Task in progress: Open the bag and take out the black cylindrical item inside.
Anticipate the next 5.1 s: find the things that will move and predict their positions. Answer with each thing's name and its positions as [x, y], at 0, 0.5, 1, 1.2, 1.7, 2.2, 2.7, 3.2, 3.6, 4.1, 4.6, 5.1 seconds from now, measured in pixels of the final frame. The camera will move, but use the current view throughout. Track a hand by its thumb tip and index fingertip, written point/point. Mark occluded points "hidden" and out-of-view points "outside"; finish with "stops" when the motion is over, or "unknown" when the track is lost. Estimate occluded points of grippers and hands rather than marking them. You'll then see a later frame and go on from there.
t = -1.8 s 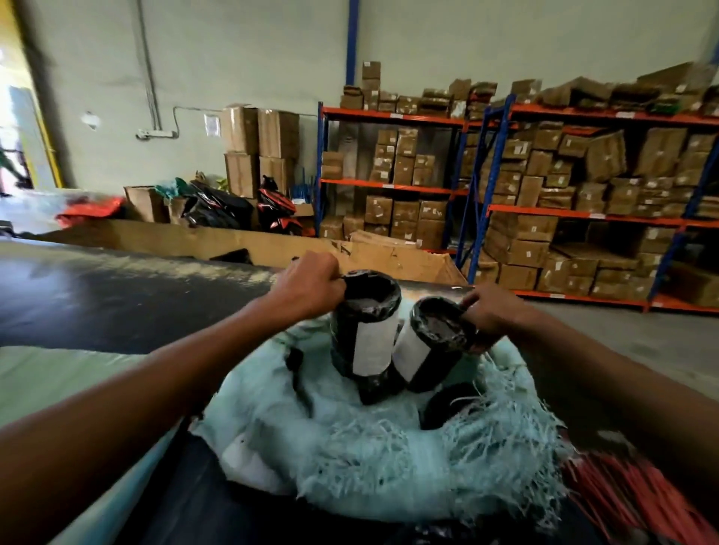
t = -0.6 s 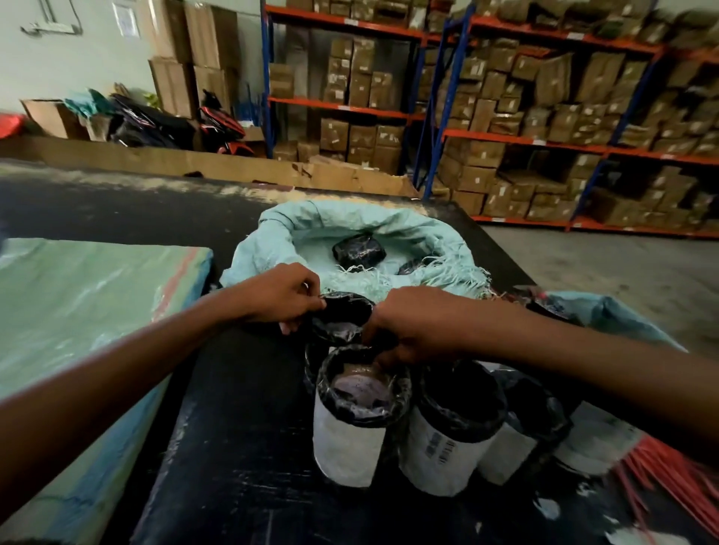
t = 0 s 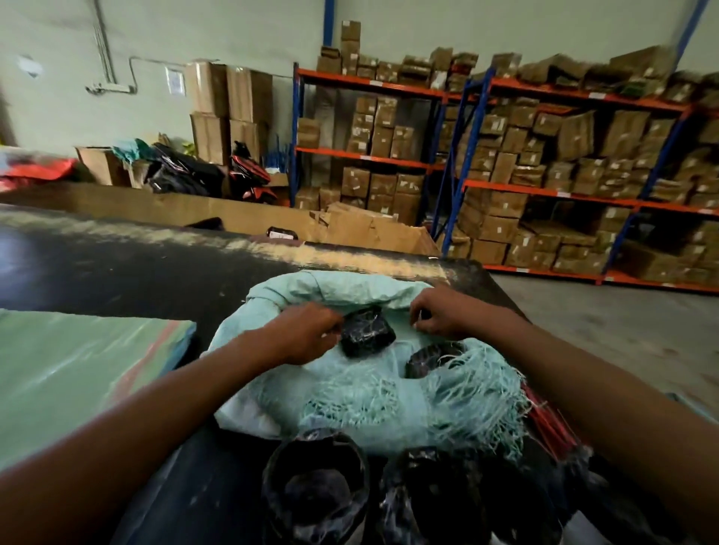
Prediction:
black plastic-wrapped packet: [366, 333] [371, 335] [400, 290] [409, 318] [460, 466] [453, 450] stops
black plastic-wrapped packet: [434, 360] [416, 365] [486, 320] [544, 370] outside outside hidden hidden hidden hidden hidden hidden
black plastic-wrapped packet: hidden hidden hidden hidden hidden hidden hidden [240, 357] [240, 357] [298, 359] [311, 338] [297, 317]
black plastic-wrapped packet: [281, 321] [281, 321] [281, 321] [281, 321] [281, 321] [281, 321] [281, 321] [281, 321] [281, 321] [308, 319] [333, 321] [352, 322]
frayed light blue woven sack: [365, 365] [365, 365] [365, 365] [365, 365] [365, 365] [365, 365] [361, 360] [340, 364] [380, 362] [385, 359] stops
left hand: [338, 331]/[335, 333] [369, 354]/[364, 320] [394, 320]/[391, 279] [407, 352]/[396, 305] outside/[455, 457] [428, 483]/[433, 399] [294, 377]/[273, 376] [231, 359]/[204, 361] [288, 352]/[272, 354] [293, 361]/[297, 335] [320, 324]/[307, 328] [294, 307]/[299, 296]
right hand: [413, 325]/[413, 323] [421, 377]/[419, 352] [484, 308]/[484, 277] [547, 339]/[541, 322] outside [549, 467]/[568, 469] [360, 339]/[357, 343] [324, 391]/[292, 376] [381, 340]/[380, 340] [310, 344]/[303, 318] [333, 342]/[326, 315] [364, 338]/[360, 316]

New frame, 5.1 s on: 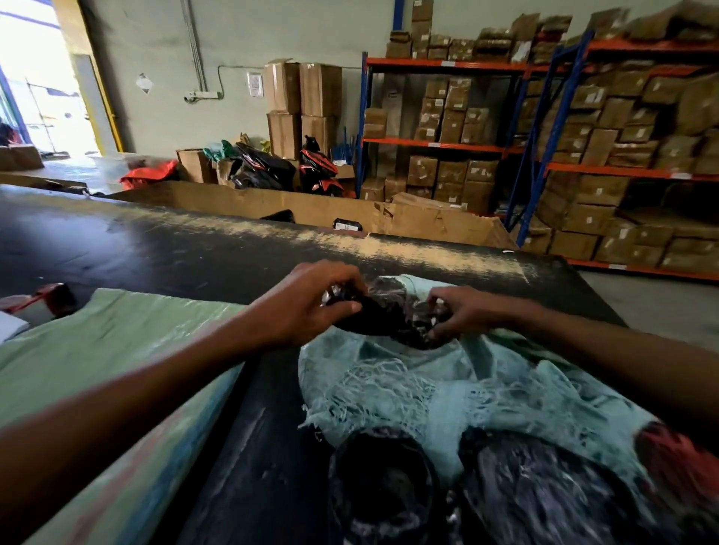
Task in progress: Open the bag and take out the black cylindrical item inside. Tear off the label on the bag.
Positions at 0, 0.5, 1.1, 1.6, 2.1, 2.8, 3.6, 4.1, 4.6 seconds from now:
black plastic-wrapped packet: [362, 311] [383, 430] [411, 470] [409, 471] [393, 463] stops
black plastic-wrapped packet: [418, 319] outside hidden outside outside stops
frayed light blue woven sack: [461, 382] [461, 382] [461, 382] [461, 382] [461, 382] [426, 359] [318, 270] [296, 307] [264, 312]
white paper barcode label: hidden hidden hidden hidden hidden hidden [249, 250] [251, 289] [193, 312]
left hand: [360, 302]/[364, 291] [363, 429]/[371, 406] [398, 514]/[410, 472] outside/[417, 455] [308, 475]/[320, 405] [319, 380]/[353, 358] [223, 195]/[228, 144] [226, 133]/[237, 143] [206, 123]/[233, 139]
right hand: [429, 336]/[425, 312] [637, 478]/[583, 372] unknown

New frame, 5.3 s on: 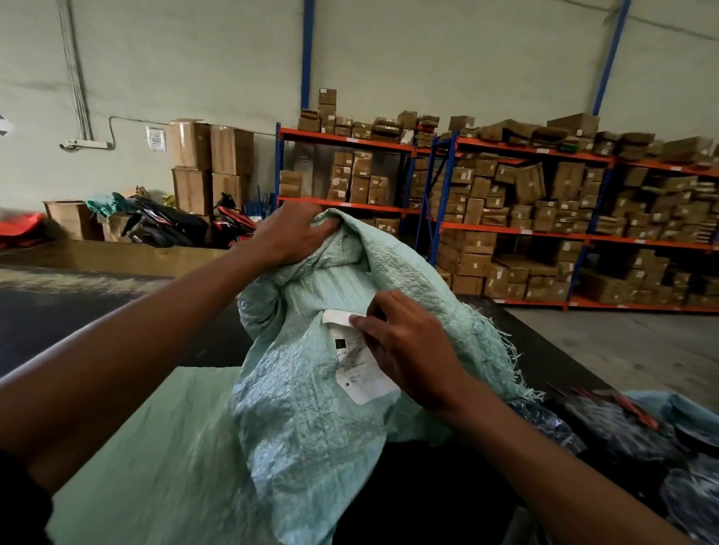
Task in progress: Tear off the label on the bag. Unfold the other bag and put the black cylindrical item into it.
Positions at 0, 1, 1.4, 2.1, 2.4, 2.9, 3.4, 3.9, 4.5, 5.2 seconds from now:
frayed light blue woven sack: [348, 360] [355, 345] [366, 369] [383, 363] [410, 363] stops
white paper barcode label: [359, 356] [403, 313] [490, 284] [498, 380] [533, 455] outside outside outside outside hidden
green woven sack with red and blue stripes: [163, 466] [163, 466] [163, 466] [163, 466] [163, 466] [163, 466] [163, 466] [163, 466] [163, 466] [133, 528]
left hand: [340, 217]/[329, 230] [285, 245]/[270, 257] [377, 301]/[338, 263] [436, 343]/[426, 320] [465, 355]/[468, 378] outside outside outside outside [170, 461]/[185, 415]
right hand: [361, 330]/[359, 320] [460, 302]/[461, 273] [547, 256]/[541, 250] [544, 336]/[533, 322] [548, 389]/[533, 376] outside outside outside outside/[310, 536] [264, 413]/[262, 404]

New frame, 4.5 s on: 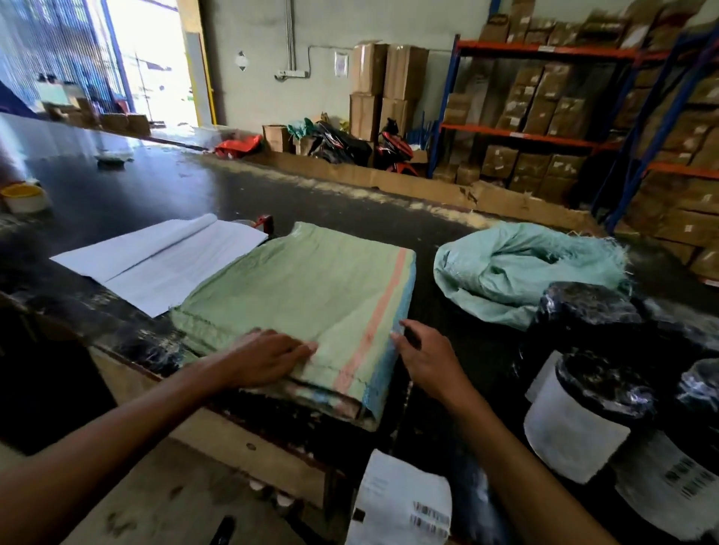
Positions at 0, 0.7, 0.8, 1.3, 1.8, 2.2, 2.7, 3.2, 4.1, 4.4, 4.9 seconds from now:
green woven sack with red and blue stripes: [309, 309] [309, 308] [309, 285] [307, 256] [392, 127] [441, 130] [393, 274] [394, 282] [374, 266] [356, 250] [380, 280]
left hand: [320, 343]/[298, 361] [327, 266]/[337, 247] [342, 253]/[353, 210] [310, 249]/[317, 239] [395, 19]/outside [361, 161]/[376, 139] [344, 300]/[350, 277] [330, 293]/[338, 270] [361, 262]/[366, 237] [347, 250]/[342, 254] [310, 243]/[308, 231]
right hand: [390, 331]/[396, 321] [384, 268]/[385, 264] [368, 254]/[365, 251] [382, 261]/[376, 248] outside [456, 163]/[464, 150] [403, 318]/[423, 326] [441, 237]/[442, 238] [423, 235]/[432, 231] [372, 276]/[390, 292] [485, 250]/[486, 245]

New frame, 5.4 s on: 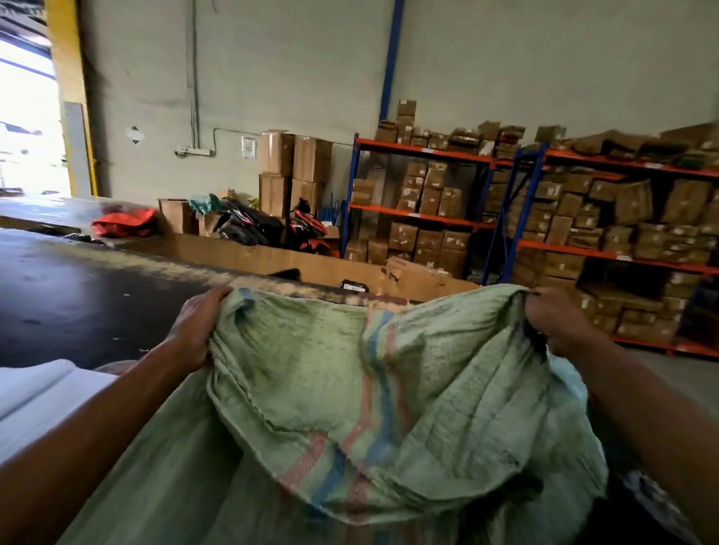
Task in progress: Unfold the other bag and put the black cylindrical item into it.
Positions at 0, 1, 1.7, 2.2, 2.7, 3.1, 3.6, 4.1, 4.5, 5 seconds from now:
green woven sack with red and blue stripes: [365, 416] [366, 423] [357, 457] [369, 474] [371, 453] [384, 452] [378, 439] [383, 443] [387, 414] [385, 415]
left hand: [239, 289]/[247, 300] [156, 339]/[174, 343] [214, 343]/[218, 353] [198, 355]/[196, 363] [176, 346]/[197, 353] [191, 360]/[182, 344] [173, 346]/[192, 353] [187, 370]/[180, 359] [170, 347]/[191, 356] [196, 371]/[191, 349]
right hand: [525, 299]/[513, 308] [616, 344]/[599, 346] [544, 337]/[536, 343] [613, 362]/[617, 356] [592, 327]/[575, 335] [607, 352]/[617, 345] [603, 347]/[595, 347] [631, 360]/[637, 356] [625, 342]/[605, 346] [637, 351]/[638, 344]

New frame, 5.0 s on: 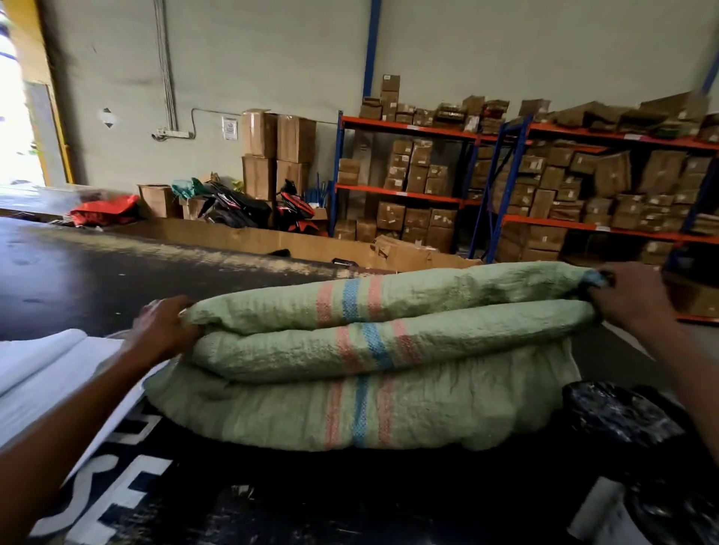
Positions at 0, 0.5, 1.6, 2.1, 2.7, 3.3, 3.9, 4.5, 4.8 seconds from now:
green woven sack with red and blue stripes: [376, 354] [391, 351] [395, 349] [395, 353] [382, 338] [394, 350] [400, 337] [384, 335] [374, 328]
left hand: [205, 329]/[198, 310] [184, 305]/[201, 321] [237, 339]/[222, 311] [247, 314]/[255, 325] [237, 309]/[229, 306] [241, 354]/[231, 331] [211, 303]/[228, 314] [234, 308]/[247, 312] [189, 288]/[216, 289]
right hand: [591, 291]/[593, 286] [619, 286]/[602, 294] [583, 318]/[603, 305] [570, 305]/[555, 305] [580, 304]/[574, 303] [589, 308]/[594, 295] [608, 274]/[596, 293] [533, 276]/[521, 280] [548, 248]/[548, 256]

